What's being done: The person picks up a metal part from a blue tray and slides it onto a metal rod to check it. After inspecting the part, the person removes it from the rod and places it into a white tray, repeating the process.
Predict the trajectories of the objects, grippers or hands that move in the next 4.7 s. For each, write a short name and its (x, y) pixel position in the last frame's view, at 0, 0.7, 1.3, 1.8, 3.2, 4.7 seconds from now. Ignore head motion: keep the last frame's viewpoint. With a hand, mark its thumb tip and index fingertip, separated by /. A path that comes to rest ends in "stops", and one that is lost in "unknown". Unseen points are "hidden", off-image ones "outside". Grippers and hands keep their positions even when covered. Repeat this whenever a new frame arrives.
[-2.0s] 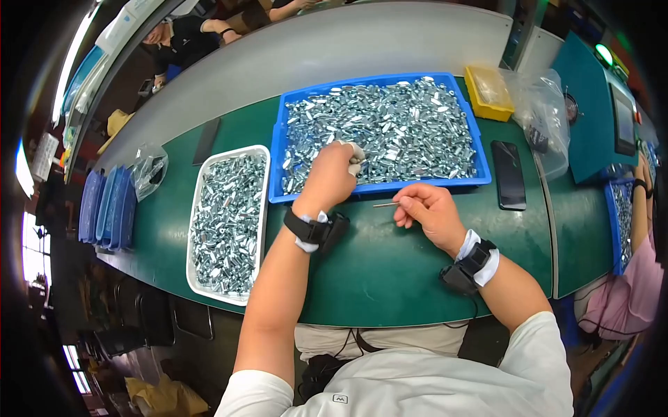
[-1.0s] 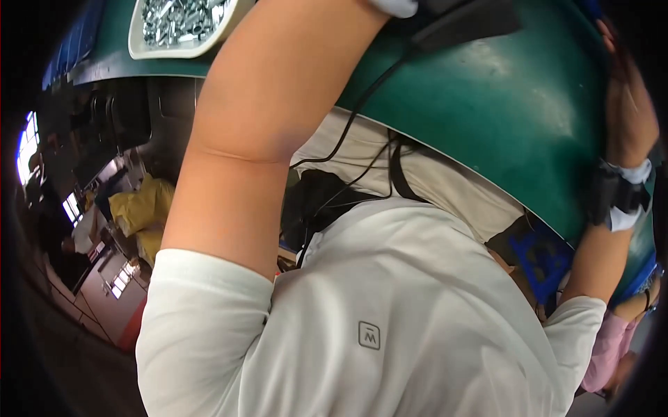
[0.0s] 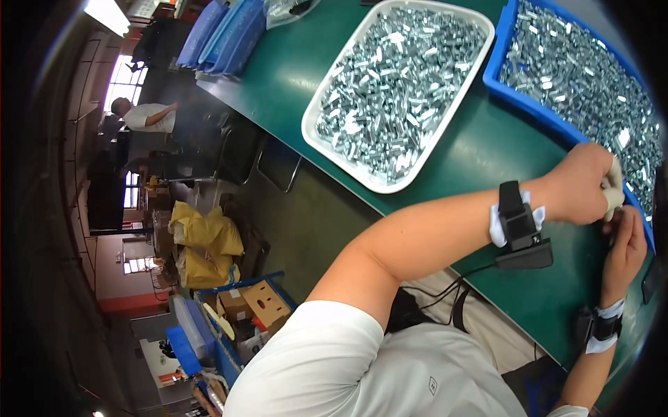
thin metal rod: hidden (597, 200) (603, 190) (602, 188) (590, 203) (606, 186)
left hand: (612, 204)/(609, 208) (604, 211)/(604, 203) (509, 84)/(509, 70) (572, 123)/(580, 117) (593, 211)/(593, 201) (603, 146)/(627, 157)
right hand: (621, 221)/(630, 215) (617, 210)/(599, 230) (618, 202)/(602, 218) (616, 202)/(600, 217) (606, 212)/(593, 234) (615, 199)/(599, 218)

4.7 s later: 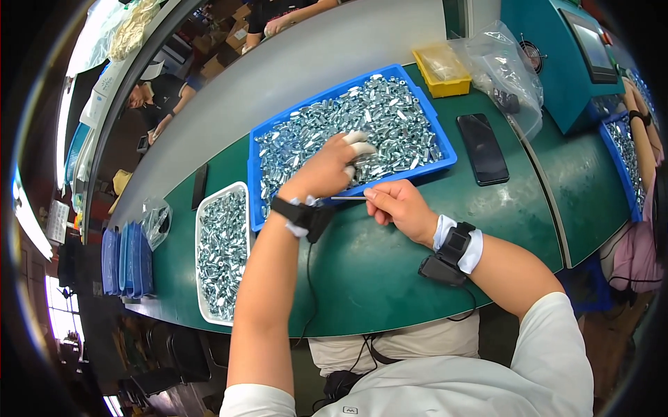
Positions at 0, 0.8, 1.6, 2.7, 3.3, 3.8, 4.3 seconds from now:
thin metal rod: (352, 198) (349, 222) (359, 195) (351, 222) (352, 226) (348, 225) (343, 227)
small silver metal part: hidden hidden (316, 179) (348, 222) (351, 225) stops
left hand: (349, 172)/(370, 152) (398, 131)/(399, 123) (316, 185)/(317, 174) (337, 223)/(341, 210) (350, 225)/(348, 226) (356, 222)/(352, 224) (355, 225)/(350, 221)
right hand: (366, 194)/(372, 216) (363, 211)/(377, 233) (375, 191)/(378, 213) (364, 216)/(372, 227) (364, 222)/(368, 230) (363, 216)/(373, 237) (360, 214)/(373, 238)

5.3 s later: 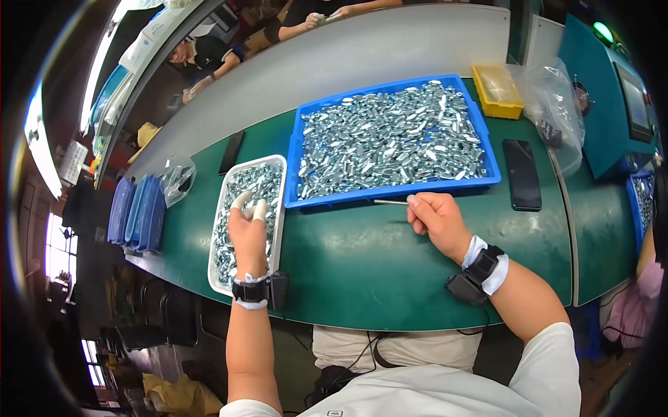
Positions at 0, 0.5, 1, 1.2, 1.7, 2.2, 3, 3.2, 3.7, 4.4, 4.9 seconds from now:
thin metal rod: (394, 202) (390, 204) (396, 205) (398, 210) (394, 212) (392, 218) (396, 202) (396, 199) (396, 202) (396, 206) (391, 216)
small silver metal part: hidden hidden (377, 201) (383, 209) (384, 212) (401, 216) hidden hidden hidden hidden hidden
left hand: (266, 200)/(263, 196) (344, 168)/(339, 157) (373, 202)/(372, 197) (377, 213)/(375, 205) (384, 216)/(385, 213) (398, 222)/(397, 215) (331, 190)/(336, 191) (260, 190)/(263, 185) (331, 175)/(333, 165) (371, 213)/(385, 201) (379, 218)/(385, 211)
right hand: (411, 199)/(413, 222) (410, 200)/(410, 223) (415, 199)/(415, 222) (415, 201)/(415, 224) (408, 209)/(408, 229) (407, 214)/(413, 237) (413, 203)/(412, 224) (411, 198)/(413, 219) unknown

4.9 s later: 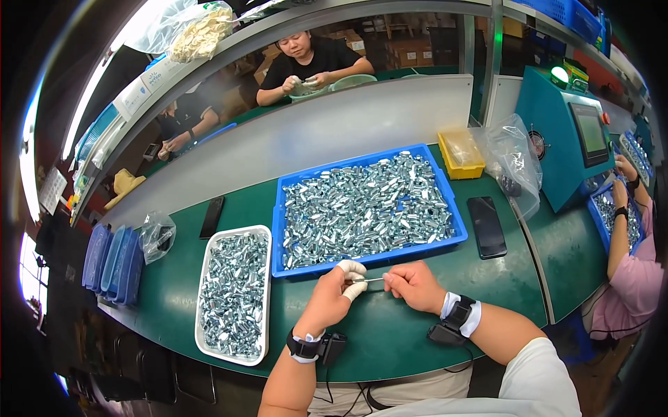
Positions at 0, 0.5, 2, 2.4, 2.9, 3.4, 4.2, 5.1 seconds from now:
thin metal rod: (372, 279) (372, 281) (395, 247) (385, 258) (377, 276) (374, 284) (379, 262) (376, 265)
small silver metal part: (360, 280) (379, 280) hidden hidden hidden hidden hidden hidden
small silver metal part: hidden hidden (314, 246) (336, 236) (369, 275) (383, 282) hidden hidden
left hand: (361, 282)/(365, 276) (379, 281)/(377, 281) (317, 254)/(312, 242) (336, 244)/(339, 238) (364, 276)/(367, 270) (380, 283)/(378, 283) (257, 257)/(253, 251) (345, 262)/(349, 259)
right hand: (386, 277)/(389, 290) (385, 280)/(387, 293) (407, 242)/(401, 262) (403, 255)/(398, 274) (388, 273)/(390, 286) (387, 281)/(392, 297) (395, 260)/(394, 277) (393, 264)/(392, 280)

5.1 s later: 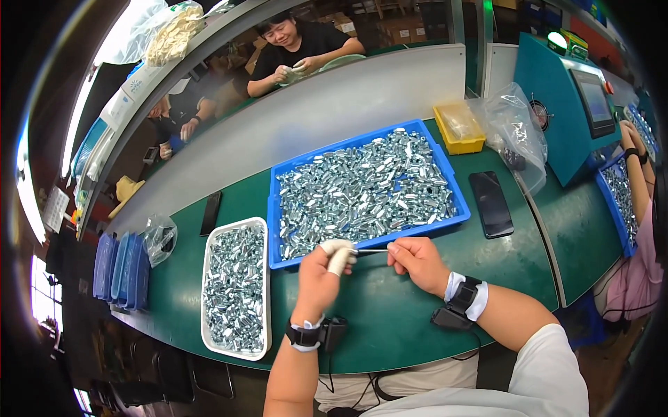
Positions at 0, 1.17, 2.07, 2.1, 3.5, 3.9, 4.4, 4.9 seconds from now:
thin metal rod: (374, 250) (381, 271) (370, 244) (371, 242) (375, 253) (377, 258) (374, 264) (371, 269)
small silver metal part: (353, 250) (388, 269) hidden hidden hidden hidden hidden hidden
small silver metal part: hidden hidden hidden hidden (356, 252) (362, 261) (366, 264) (380, 266)
left hand: (341, 249)/(345, 245) (383, 270)/(382, 263) (254, 248)/(252, 242) (250, 250)/(247, 244) (350, 257)/(363, 248) (359, 266)/(368, 257) (363, 261)/(364, 263) (378, 264)/(378, 266)
right hand: (392, 248)/(391, 265) (388, 259)/(396, 280) (393, 240)/(392, 259) (392, 241)/(391, 260) (393, 248)/(394, 267) (390, 253)/(391, 269) (388, 261)/(387, 272) (386, 265)/(392, 281)

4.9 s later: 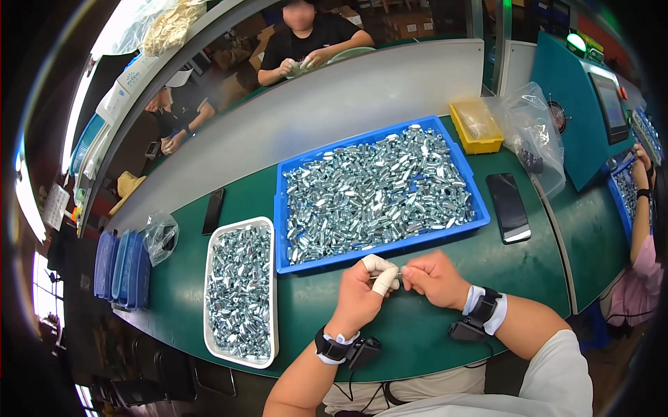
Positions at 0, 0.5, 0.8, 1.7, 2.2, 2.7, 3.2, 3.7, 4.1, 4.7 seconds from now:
thin metal rod: (388, 276) (389, 273) (399, 243) (398, 248) (399, 251) (398, 256) (399, 267) (396, 262) (399, 258) (399, 238)
small silver metal part: hidden hidden hidden hidden (371, 246) (378, 254) (392, 257) (407, 260) (406, 256) hidden
left hand: (395, 271)/(396, 273) (389, 268)/(386, 271) (288, 249)/(287, 249) (355, 240)/(354, 237) (371, 253)/(369, 244) (375, 255)/(369, 246) (399, 266)/(393, 272) (405, 265)/(396, 268) (404, 263)/(397, 263) (268, 250)/(264, 243)
right hand: (404, 272)/(409, 289) (406, 267)/(410, 288) (414, 245)/(413, 266) (417, 246)/(415, 267) (418, 249)/(418, 271) (417, 254)/(418, 273) (408, 264)/(411, 280) (413, 258)/(420, 279) (415, 252)/(422, 275) (418, 237)/(417, 258)

